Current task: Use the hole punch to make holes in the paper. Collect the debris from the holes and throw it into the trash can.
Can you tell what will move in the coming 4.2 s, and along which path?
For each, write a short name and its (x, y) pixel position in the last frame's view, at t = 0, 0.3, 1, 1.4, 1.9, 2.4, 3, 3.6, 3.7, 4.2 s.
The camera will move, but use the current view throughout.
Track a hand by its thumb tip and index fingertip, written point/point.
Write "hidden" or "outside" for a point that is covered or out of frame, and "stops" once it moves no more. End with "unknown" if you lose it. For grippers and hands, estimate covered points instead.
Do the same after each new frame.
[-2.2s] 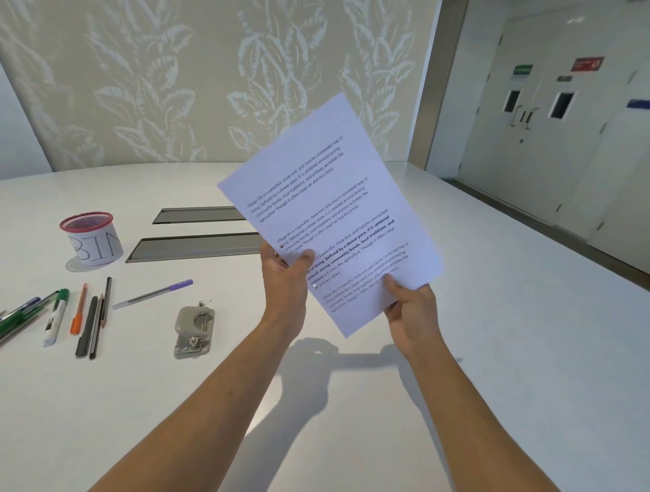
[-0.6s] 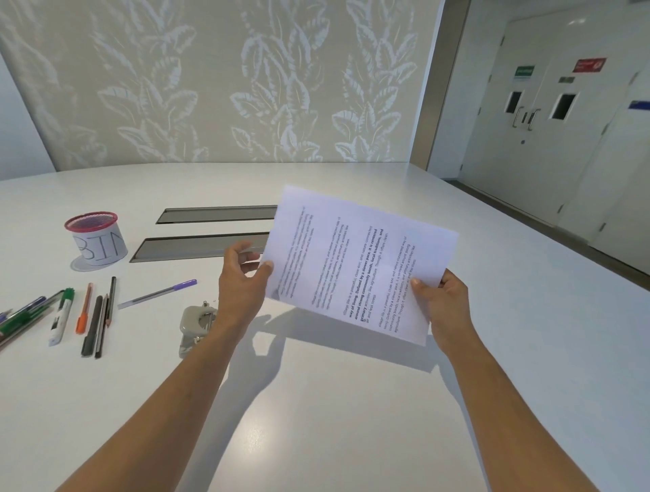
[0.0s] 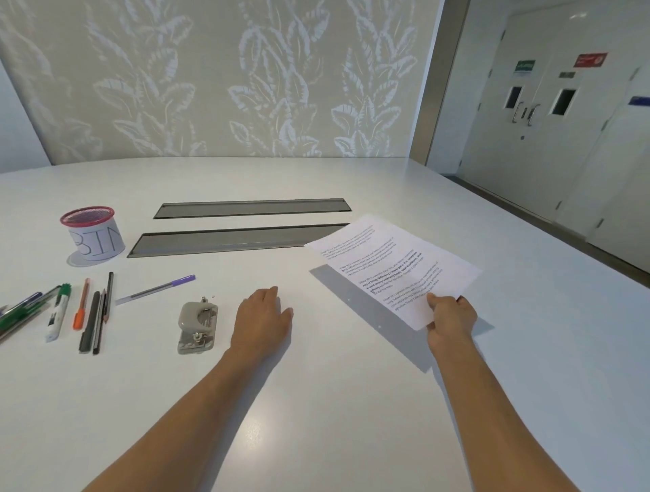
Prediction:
printed sheet of paper: (391, 266) (381, 279) (370, 282) stops
grey metal hole punch: (197, 327) (197, 327) (197, 327) (197, 327) (193, 327) (189, 328) (160, 320) (164, 323) (161, 322) (144, 324)
left hand: (286, 307)/(275, 295) (287, 307)/(277, 305) (285, 307)/(277, 308) (287, 309)/(276, 313) (233, 292)/(229, 284) (189, 313)/(185, 300) (157, 302)/(155, 295) (159, 307)/(158, 298) (153, 307)/(154, 298) (143, 306)/(141, 298)
right hand: (427, 299)/(436, 288) (412, 306)/(419, 299) (392, 303)/(398, 298) (385, 305)/(419, 298) (270, 303)/(283, 288) (257, 319)/(269, 310) (257, 320)/(269, 313) (257, 319)/(269, 306) (257, 320)/(270, 304) (257, 319)/(269, 312)

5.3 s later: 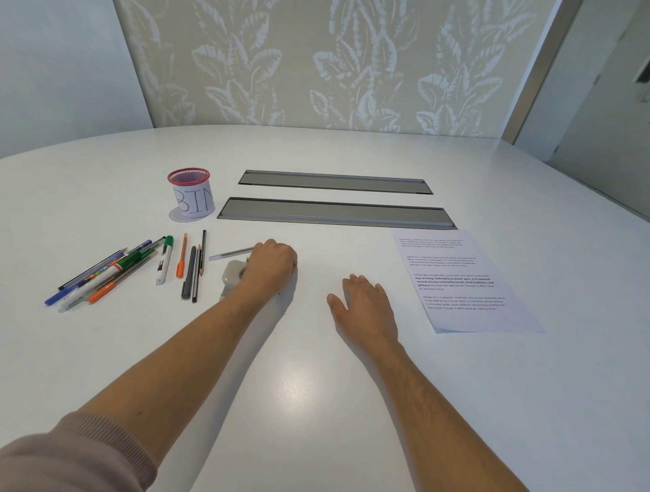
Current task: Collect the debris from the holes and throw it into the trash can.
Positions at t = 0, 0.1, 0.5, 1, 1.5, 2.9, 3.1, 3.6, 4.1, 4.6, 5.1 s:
left hand: (281, 262)/(289, 268) (282, 263)/(288, 267) (299, 266)/(299, 269) (339, 278)/(338, 281) (288, 262)/(294, 264) (304, 278)/(302, 282) (330, 278)/(334, 284) (316, 265)/(317, 266) (281, 310)/(286, 311) (285, 306)/(286, 308) (329, 276)/(338, 279)
right hand: (334, 295)/(345, 282) (334, 295)/(345, 280) (339, 277)/(344, 276) (359, 259)/(325, 254) (361, 257)/(326, 256) (350, 257)/(319, 258) stops

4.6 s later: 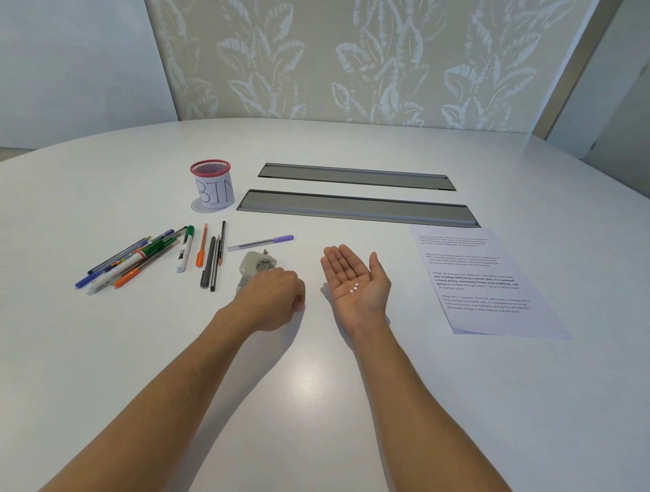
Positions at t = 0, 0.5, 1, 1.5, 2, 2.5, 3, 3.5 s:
small white punched paper bits: (354, 288) (353, 287) (355, 288) (352, 280) (306, 231) (258, 182) hidden hidden
left hand: (300, 299)/(301, 301) (346, 271)/(354, 274) (332, 251)/(331, 250) (229, 238)/(227, 239) (219, 236)/(216, 235) (222, 237)/(219, 242) (223, 237)/(226, 233) (224, 236)/(225, 231)
right hand: (366, 252)/(335, 250) (368, 255)/(337, 251) (367, 251)/(336, 249) (361, 242)/(330, 242) (315, 197)/(288, 199) (262, 148)/(240, 155) (218, 118)/(210, 132) (210, 110)/(210, 119)

